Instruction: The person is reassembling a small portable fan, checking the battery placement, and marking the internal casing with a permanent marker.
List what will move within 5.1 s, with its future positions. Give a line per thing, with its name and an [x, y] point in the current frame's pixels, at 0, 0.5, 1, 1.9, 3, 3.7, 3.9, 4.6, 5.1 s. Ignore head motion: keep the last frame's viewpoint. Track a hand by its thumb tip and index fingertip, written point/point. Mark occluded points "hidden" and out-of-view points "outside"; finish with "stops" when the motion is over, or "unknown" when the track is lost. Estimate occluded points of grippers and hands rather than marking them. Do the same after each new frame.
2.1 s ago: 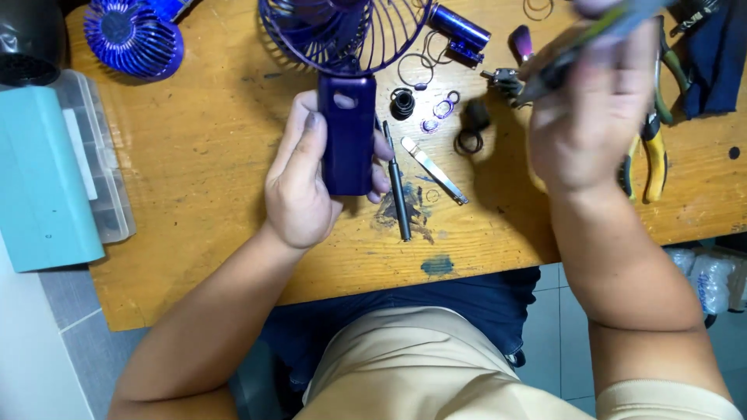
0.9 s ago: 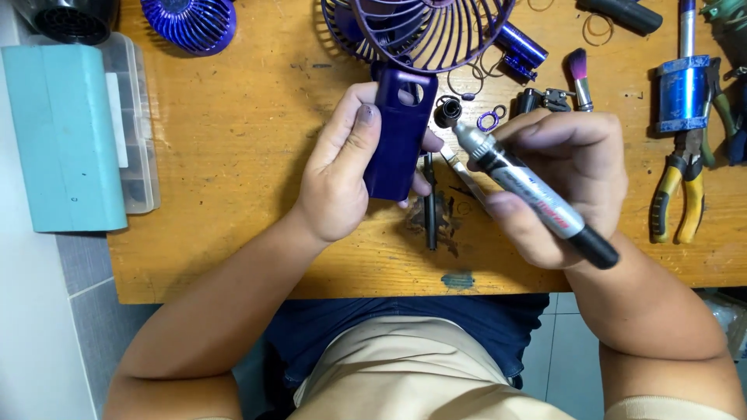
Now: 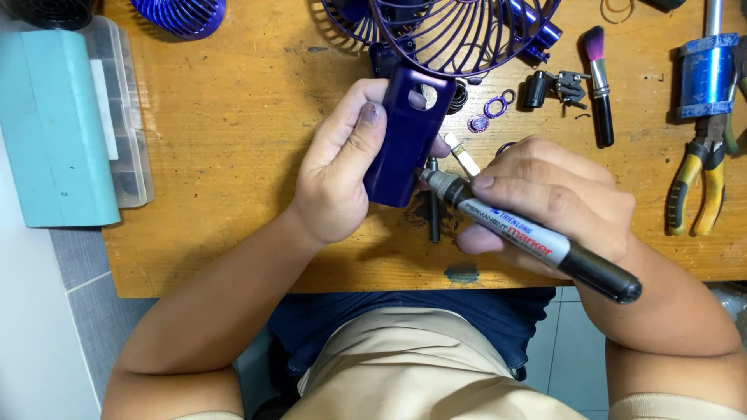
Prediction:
purple fan casing half with grille: [425, 71] [427, 71] [425, 67] [417, 65] [416, 61] [405, 49] [403, 46] [419, 58] [427, 70]
black and grey permanent marker: [528, 236] [561, 210] [520, 244] [519, 233] [534, 225] [517, 251] [504, 261] [504, 258] [548, 215]
left hand: [378, 107]/[419, 105] [383, 109]/[420, 97] [378, 105]/[416, 96] [373, 101]/[405, 101] [372, 98]/[409, 84] [362, 88]/[396, 62] [364, 87]/[394, 59] [372, 94]/[405, 71] [379, 100]/[409, 76]
right hand: [460, 245]/[477, 188] [490, 221]/[524, 158] [459, 253]/[471, 210] [462, 235]/[480, 197] [477, 230]/[497, 187] [459, 261]/[470, 220] [448, 284]/[452, 237] [446, 275]/[455, 232] [483, 219]/[514, 169]

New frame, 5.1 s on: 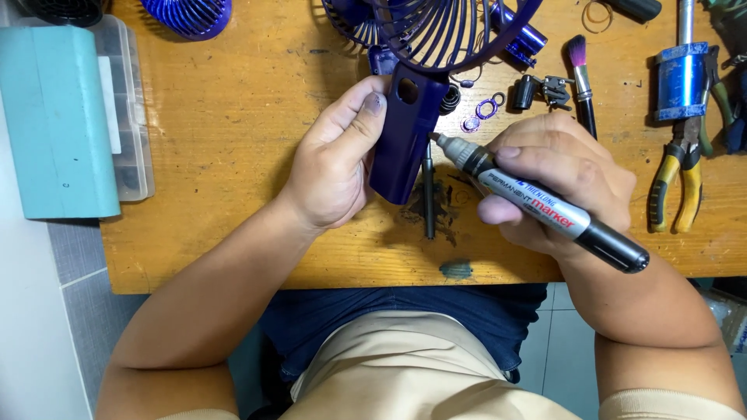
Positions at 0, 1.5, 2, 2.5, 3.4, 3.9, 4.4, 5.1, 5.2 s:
purple fan casing half with grille: [424, 70] [436, 81] [436, 79] [442, 87] [436, 83] [438, 85] [441, 89] stops
black and grey permanent marker: [538, 201] [562, 200] [519, 228] [557, 201] [580, 188] [553, 216] [589, 187] [595, 201] [598, 194]
left hand: [379, 98]/[407, 77] [387, 104]/[419, 89] [390, 101]/[421, 97] [398, 109]/[433, 104] [390, 109]/[422, 93] [392, 110]/[421, 96] [394, 111]/[425, 102] [395, 114]/[424, 103] [397, 113]/[429, 113]
right hand: [478, 206]/[506, 159] [505, 205]/[531, 155] [457, 237]/[471, 198] [493, 198]/[525, 152] [520, 193]/[550, 139] [487, 221]/[507, 172] [527, 191]/[558, 135] [530, 207]/[557, 151] [532, 196]/[567, 143]

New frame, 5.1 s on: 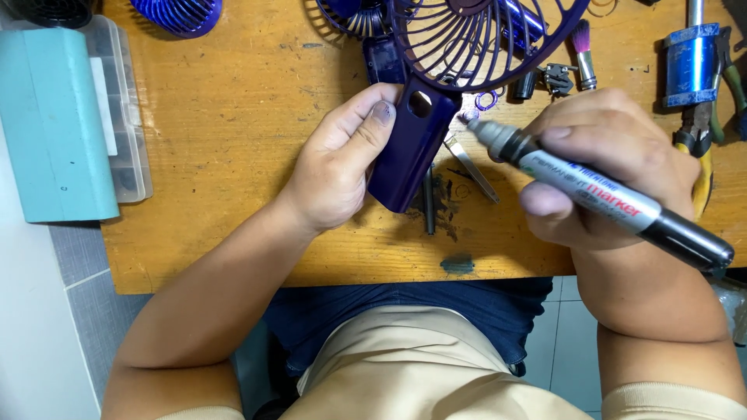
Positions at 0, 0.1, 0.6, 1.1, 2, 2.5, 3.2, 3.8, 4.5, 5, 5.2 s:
purple fan casing half with grille: [437, 84] [437, 83] [436, 79] [438, 83] [439, 85] [441, 87] [442, 95] [451, 99] [460, 101] [434, 76] [432, 73]
black and grey permanent marker: [594, 192] [597, 185] [556, 203] [567, 183] [569, 180] [569, 194] [567, 186] [548, 201] [540, 206] [600, 187] [597, 176]
left hand: [388, 107]/[418, 95] [390, 105]/[424, 104] [390, 102]/[423, 96] [396, 110]/[427, 110] [398, 113]/[426, 117] [404, 121]/[421, 124] [407, 131]/[424, 128] [426, 150]/[435, 141] [427, 150]/[434, 123] [396, 115]/[417, 117] [393, 111]/[418, 99]
right hand: [527, 200]/[555, 141] [529, 189]/[565, 133] [482, 206]/[509, 155] [497, 186]/[527, 133] [500, 181]/[528, 125] [495, 190]/[527, 145] [496, 186]/[526, 133] [486, 202]/[520, 149] [473, 206]/[509, 156] [535, 186]/[567, 130] [531, 177]/[566, 125]

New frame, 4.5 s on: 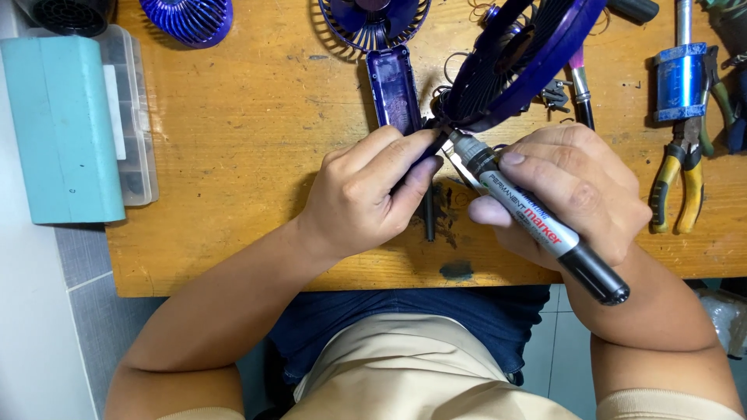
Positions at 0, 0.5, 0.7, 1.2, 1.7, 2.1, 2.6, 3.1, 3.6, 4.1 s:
purple fan casing half with grille: [460, 114] [436, 90] [434, 87] [436, 89] [431, 84] [435, 86] [438, 92] [435, 86] [441, 96] [439, 94]
black and grey permanent marker: [536, 215] [592, 197] [590, 187] [564, 186] [540, 213] [592, 188] [563, 192] [522, 235] [556, 196] [542, 212]
left hand: [428, 159]/[435, 134] [400, 126]/[419, 128] [396, 122]/[420, 111] [400, 126]/[420, 117] [396, 120]/[416, 109] [393, 122]/[416, 110] [398, 127]/[421, 117] [397, 121]/[417, 112] [404, 129]/[424, 123] [404, 127]/[422, 126]
right hand: [473, 214]/[506, 166] [531, 195]/[561, 143] [528, 187]/[561, 139] [498, 185]/[528, 141] [475, 218]/[494, 180] [526, 191]/[556, 139] [497, 196]/[527, 142] [454, 241]/[474, 198] [488, 192]/[522, 144] [473, 210]/[501, 167]

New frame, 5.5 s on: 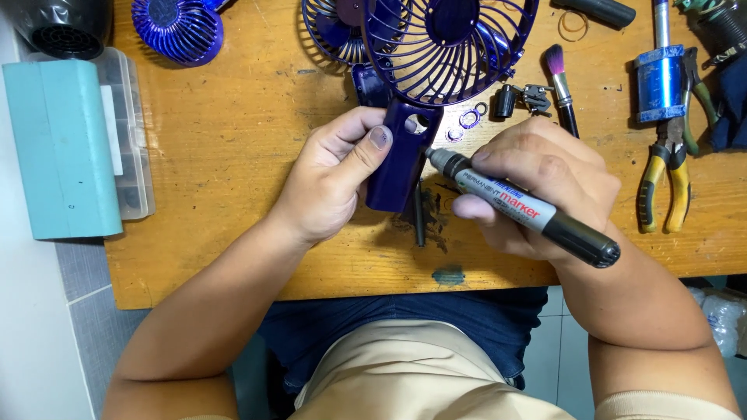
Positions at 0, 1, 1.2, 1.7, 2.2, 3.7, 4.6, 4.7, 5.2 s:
purple fan casing half with grille: [420, 100] [413, 95] [401, 87] [427, 105] [425, 105] [429, 110] stops
black and grey permanent marker: [521, 205] [552, 188] [554, 187] [565, 199] [529, 190] [523, 194] [510, 200] [523, 203] [536, 199]
left hand: [387, 134]/[407, 124] [393, 138]/[405, 128] [404, 148]/[393, 128] [382, 131]/[393, 124] [379, 128]/[388, 128] [390, 139]/[398, 136] [385, 141]/[398, 135] [383, 142]/[400, 135] [386, 145]/[402, 140]
right hand: [453, 206]/[476, 168] [492, 187]/[523, 139] [491, 190]/[520, 139] [502, 203]/[526, 148] [463, 195]/[497, 144] [461, 200]/[494, 154] [451, 210]/[480, 163] [468, 208]/[492, 169] [475, 203]/[509, 158]

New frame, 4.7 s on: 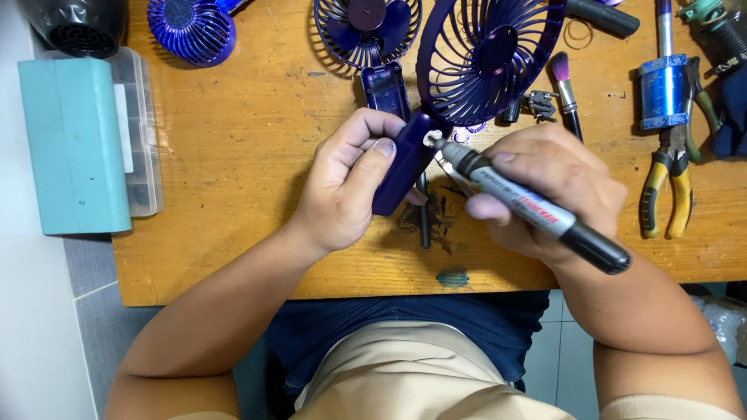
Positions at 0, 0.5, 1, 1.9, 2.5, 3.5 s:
black and grey permanent marker: [530, 204] [542, 200] [537, 192] [547, 196] [547, 206] [534, 213]
left hand: [391, 144]/[407, 136] [394, 146]/[409, 142] [401, 155]/[413, 143] [405, 163]/[416, 142] [402, 165]/[413, 147] [400, 169]/[408, 153]
right hand: [475, 209]/[499, 171] [482, 204]/[516, 160] [479, 198]/[513, 150] [486, 200]/[521, 150] [487, 210]/[516, 166] [474, 217]/[502, 171]

